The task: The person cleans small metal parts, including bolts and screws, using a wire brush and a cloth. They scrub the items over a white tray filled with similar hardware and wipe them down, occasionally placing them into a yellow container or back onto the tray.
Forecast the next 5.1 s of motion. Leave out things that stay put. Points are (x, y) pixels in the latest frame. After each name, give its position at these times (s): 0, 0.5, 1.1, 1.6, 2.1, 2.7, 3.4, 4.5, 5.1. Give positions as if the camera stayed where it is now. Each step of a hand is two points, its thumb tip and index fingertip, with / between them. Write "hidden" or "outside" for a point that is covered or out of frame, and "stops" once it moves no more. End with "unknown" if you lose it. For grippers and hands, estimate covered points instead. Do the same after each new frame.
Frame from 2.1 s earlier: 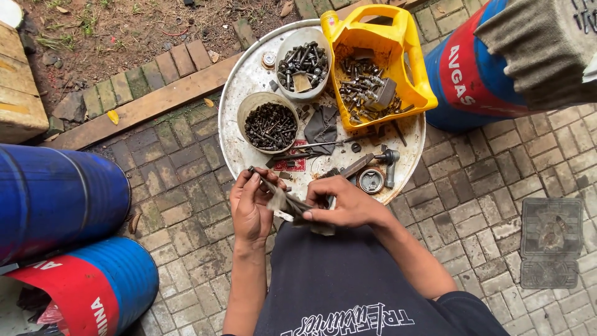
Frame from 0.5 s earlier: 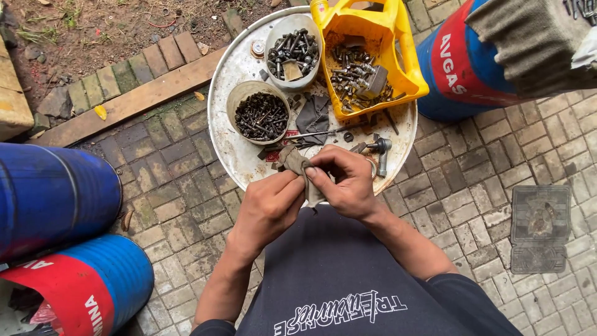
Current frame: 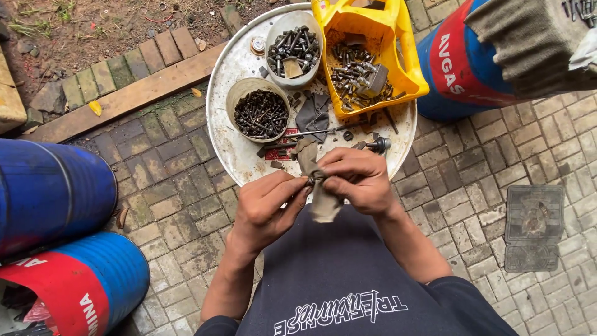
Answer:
gray-brown cloth rag: (319, 187) (317, 193) (319, 189) (315, 183) (323, 200) (313, 188) (311, 177) (320, 194) (320, 197)
long dark bolt: (311, 180) (314, 180) (318, 181) (315, 178) (318, 191) (315, 186) (317, 161) hidden hidden
left hand: (307, 185)/(310, 185) (301, 180)/(303, 188) (313, 185)/(314, 186) (312, 182)/(313, 185) (320, 195)/(320, 195) (315, 189)/(317, 190) (316, 187)/(315, 170) (328, 190)/(313, 172) (324, 205)/(314, 175)
right hand: (321, 182)/(320, 177) (310, 164)/(309, 174) (322, 177)/(321, 178) (319, 181)/(319, 180) (334, 194)/(327, 196) (318, 193)/(320, 186) (317, 166)/(319, 153) (317, 169)/(321, 152) (318, 192)/(302, 162)

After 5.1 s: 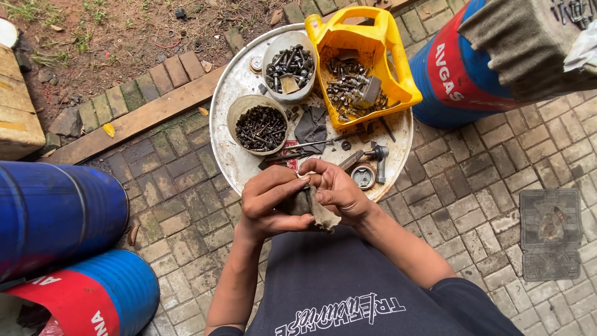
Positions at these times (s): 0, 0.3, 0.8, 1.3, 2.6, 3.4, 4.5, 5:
gray-brown cloth rag: (315, 204) (314, 207) (311, 202) (331, 136) (310, 132) stops
long dark bolt: hidden hidden hidden (262, 192) (288, 227) (341, 216) (362, 221) (361, 208)
small gray sandpaper piece: hidden hidden hidden (291, 203) (294, 203) (336, 198) (364, 195) (366, 200)
left hand: (318, 210)/(307, 183) (319, 208)/(306, 187) (317, 198)/(302, 177) (277, 201)/(259, 178) (302, 232)/(279, 215) (359, 224)/(330, 197) (379, 230)/(353, 204) (376, 213)/(350, 193)
right hand: (314, 200)/(299, 172) (307, 198)/(306, 173) (305, 186)/(303, 173) (333, 137)/(342, 129) (293, 206)/(290, 200) (341, 208)/(335, 188) (358, 201)/(374, 198) (364, 200)/(365, 200)

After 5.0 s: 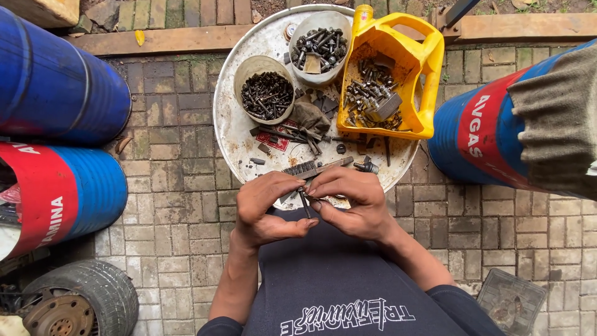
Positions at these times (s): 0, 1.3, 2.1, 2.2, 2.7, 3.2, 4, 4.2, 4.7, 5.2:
long dark bolt: (305, 204) (313, 210) (313, 211) (315, 213) (316, 211) (319, 205) stops
small gray sandpaper piece: (313, 199) (313, 207) (324, 203) (324, 204) (315, 205) (323, 190) (319, 192) (322, 194) (317, 190) (314, 199)
left hand: (316, 215)/(302, 186) (324, 226)/(312, 191) (323, 228)/(313, 193) (325, 231)/(317, 194) (322, 232)/(316, 190) (326, 225)/(319, 180) (323, 222)/(315, 179) (325, 227)/(321, 182) (325, 225)/(325, 180) (324, 222)/(324, 179)
right hand: (311, 198)/(311, 198) (318, 220)/(316, 211) (332, 209)/(335, 204) (334, 212)/(333, 204) (323, 221)/(325, 210) (323, 194)/(330, 189) (318, 198)/(320, 196) (320, 198)/(321, 202) (331, 183)/(322, 192) (329, 195)/(316, 204)

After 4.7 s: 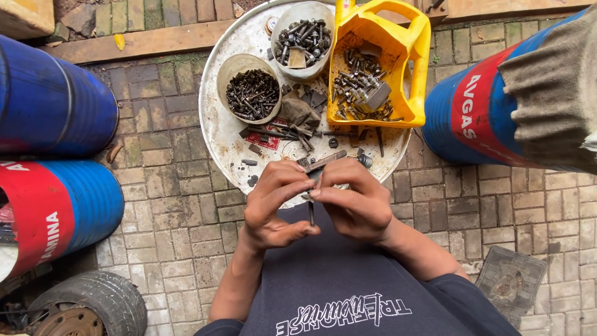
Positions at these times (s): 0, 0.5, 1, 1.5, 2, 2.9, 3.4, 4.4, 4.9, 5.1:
long dark bolt: (311, 210) (309, 208) (309, 207) (310, 206) (302, 200) (308, 197) (306, 194) (310, 189) (305, 190) (309, 195)
small gray sandpaper piece: (307, 196) (304, 205) (305, 206) (307, 194) (326, 180) (317, 183) (314, 181) hidden hidden hidden
left hand: (317, 230)/(314, 184) (316, 228)/(313, 182) (315, 227)/(314, 183) (315, 225)/(312, 182) (309, 223)/(305, 176) (307, 220)/(314, 171) (305, 217)/(312, 168) (309, 211)/(319, 169) (303, 211)/(315, 166) (306, 215)/(320, 170)
right hand: (320, 187)/(311, 198) (319, 201)/(306, 210) (320, 201)/(307, 208) (320, 191)/(309, 198) (327, 177)/(324, 181) (320, 186)/(322, 183) (316, 183)/(318, 181) (320, 173)/(321, 171) (315, 183)/(318, 180) (320, 181)/(323, 178)

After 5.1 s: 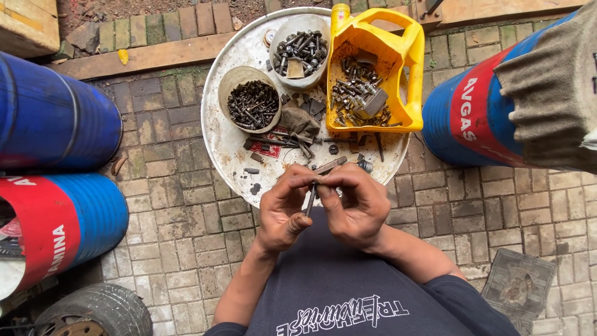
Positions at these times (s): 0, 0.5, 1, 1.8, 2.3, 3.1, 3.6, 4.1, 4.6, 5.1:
long dark bolt: (311, 200) (310, 195) (315, 196) (315, 201) (317, 204) (322, 209) (326, 213) (314, 214) stops
small gray sandpaper piece: hidden hidden hidden hidden (335, 192) (324, 203) (323, 205) (328, 206) (332, 206) (325, 207)
left hand: (309, 219)/(321, 175) (307, 215)/(319, 173) (313, 217)/(321, 172) (318, 222)/(325, 177) (321, 228)/(323, 179) (328, 232)/(328, 185) (329, 234)/(333, 189) (315, 238)/(322, 189) (318, 243)/(322, 193) (321, 236)/(322, 190)
right hand: (321, 185)/(324, 183) (319, 186)/(320, 184) (326, 182)/(325, 178) (320, 198)/(317, 199) (341, 190)/(341, 187) (332, 206)/(329, 211) (329, 206)/(325, 211) (324, 213)/(322, 215) (336, 211)/(336, 206) (328, 209)/(327, 212)

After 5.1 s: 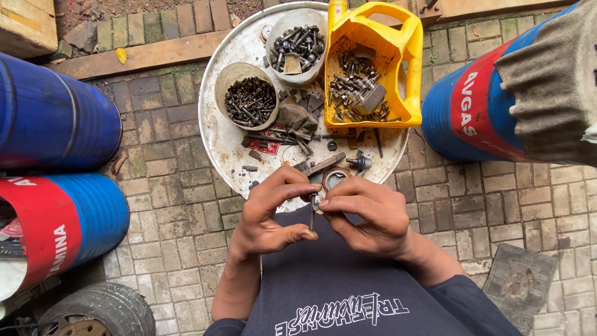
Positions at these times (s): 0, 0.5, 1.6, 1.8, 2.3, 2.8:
long dark bolt: (312, 212) (312, 209) (306, 198) (306, 194) (301, 178) (250, 170)
left hand: (315, 234)/(316, 187) (316, 231)/(320, 184) (319, 208)/(303, 180) (318, 201)/(303, 182) (302, 186)/(296, 169) (250, 180)/(242, 175)
right hand: (323, 206)/(321, 210) (324, 205)/(321, 209) (317, 208)/(316, 196) (315, 202)/(313, 192) (313, 186)/(313, 177) (301, 151)/(302, 141)

